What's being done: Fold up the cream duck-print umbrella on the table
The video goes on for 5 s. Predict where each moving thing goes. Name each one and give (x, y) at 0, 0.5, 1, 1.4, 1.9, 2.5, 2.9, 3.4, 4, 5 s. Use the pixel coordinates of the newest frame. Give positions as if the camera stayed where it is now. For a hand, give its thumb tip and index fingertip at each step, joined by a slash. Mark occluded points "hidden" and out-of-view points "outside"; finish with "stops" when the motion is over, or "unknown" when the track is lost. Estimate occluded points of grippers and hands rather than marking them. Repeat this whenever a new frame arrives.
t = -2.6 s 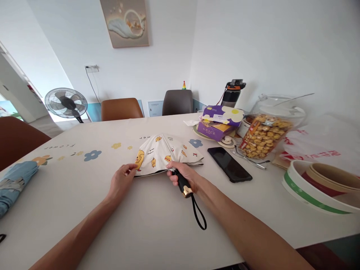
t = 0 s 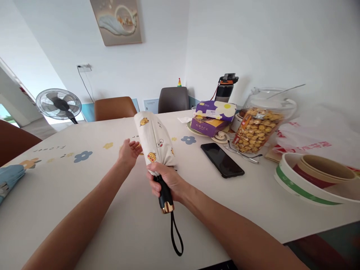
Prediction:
cream duck-print umbrella: (157, 154) (153, 165) (154, 164) (159, 163) (163, 162) (156, 165) (159, 161) (149, 163) (156, 156) (153, 157)
right hand: (147, 168)/(152, 177) (139, 182)/(144, 185) (140, 180)/(143, 179) (145, 174)/(147, 175) (147, 174)/(150, 175) (144, 180)/(149, 180) (143, 176)/(148, 178) (148, 164)/(148, 170) (150, 170)/(154, 172) (146, 180)/(149, 180)

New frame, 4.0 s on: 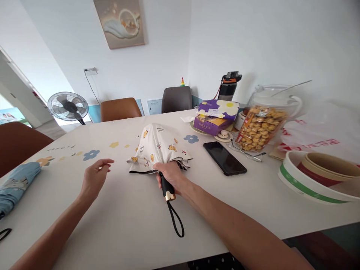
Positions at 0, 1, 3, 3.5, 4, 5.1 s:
cream duck-print umbrella: (159, 154) (156, 155) (152, 156) (151, 149) (154, 144) (145, 147)
left hand: (109, 167)/(114, 163) (147, 132)/(150, 134) (131, 124)/(129, 113) (120, 125)/(124, 125) (118, 129)/(116, 134) (105, 124)/(110, 127)
right hand: (153, 167)/(157, 168) (149, 176)/(152, 176) (147, 183)/(152, 183) unknown

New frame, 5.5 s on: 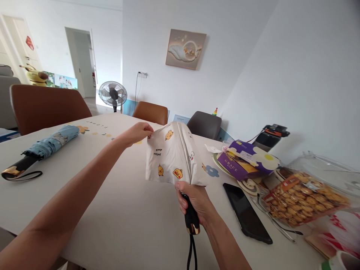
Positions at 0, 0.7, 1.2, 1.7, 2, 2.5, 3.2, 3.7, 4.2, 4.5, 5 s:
cream duck-print umbrella: (179, 161) (182, 168) (171, 172) (173, 173) (180, 170) (174, 170) (180, 168) (180, 167) (179, 167) (174, 167) (171, 163)
left hand: (154, 133)/(153, 134) (184, 145)/(181, 147) (165, 131)/(166, 136) (162, 131)/(167, 136) (172, 140)/(175, 146) (174, 150)/(172, 154) (163, 139)/(174, 148) (174, 142)/(170, 141) (163, 141)/(161, 143) (157, 146)/(160, 143) (153, 147)/(156, 143)
right hand: (176, 183)/(183, 191) (172, 187)/(176, 194) (163, 191)/(156, 198) (165, 192)/(163, 191) (166, 190)/(170, 196) (164, 179)/(166, 179) (173, 190)/(176, 191) (175, 188)/(177, 190) (172, 187)/(175, 186) (172, 186)/(179, 191) (178, 174)/(180, 190)

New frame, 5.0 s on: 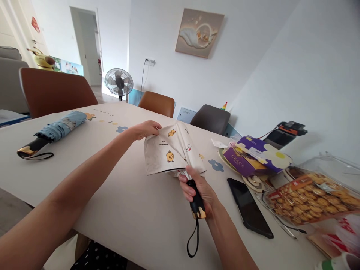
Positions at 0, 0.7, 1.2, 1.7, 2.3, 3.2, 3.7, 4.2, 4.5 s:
cream duck-print umbrella: (178, 154) (183, 153) (190, 155) (195, 157) (190, 157) (191, 152) stops
left hand: (160, 136)/(163, 133) (162, 130)/(158, 132) (169, 136)/(167, 134) (197, 139)/(194, 143) (189, 134)/(190, 138) unknown
right hand: (185, 164)/(186, 180) (188, 168)/(192, 176) (189, 167)/(191, 175) (183, 172)/(186, 179) (177, 174)/(174, 175) (179, 173)/(185, 180) (194, 165)/(191, 176) (188, 170)/(192, 178) (186, 170)/(192, 178)

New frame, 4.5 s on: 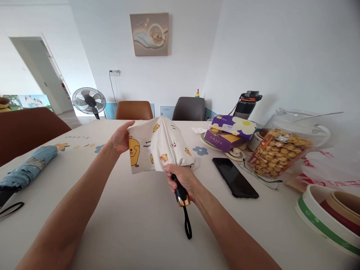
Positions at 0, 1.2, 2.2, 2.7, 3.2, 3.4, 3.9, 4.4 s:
cream duck-print umbrella: (165, 149) (167, 151) (167, 155) (162, 163) (159, 160) (165, 157) (167, 158) (175, 156)
right hand: (164, 168)/(171, 173) (164, 165)/(170, 173) (157, 171)/(156, 171) (151, 183)/(155, 184) (153, 176)/(149, 176) (155, 181)/(159, 183) (155, 173)/(155, 170) (161, 176)/(165, 179)

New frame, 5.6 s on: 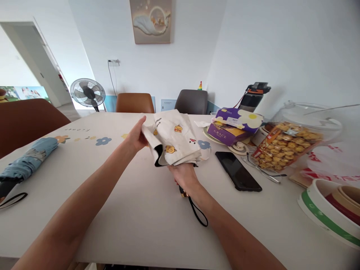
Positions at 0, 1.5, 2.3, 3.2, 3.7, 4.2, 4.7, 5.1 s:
cream duck-print umbrella: (175, 145) (171, 143) (177, 142) (171, 146) (168, 144) (165, 150) (167, 150) (173, 156)
left hand: (147, 117)/(153, 125) (144, 125)/(144, 126) (141, 129)/(141, 128) (170, 130)/(169, 131) (166, 130)/(164, 129) (155, 122)/(156, 123) (155, 126)/(156, 127) (176, 144)/(186, 140)

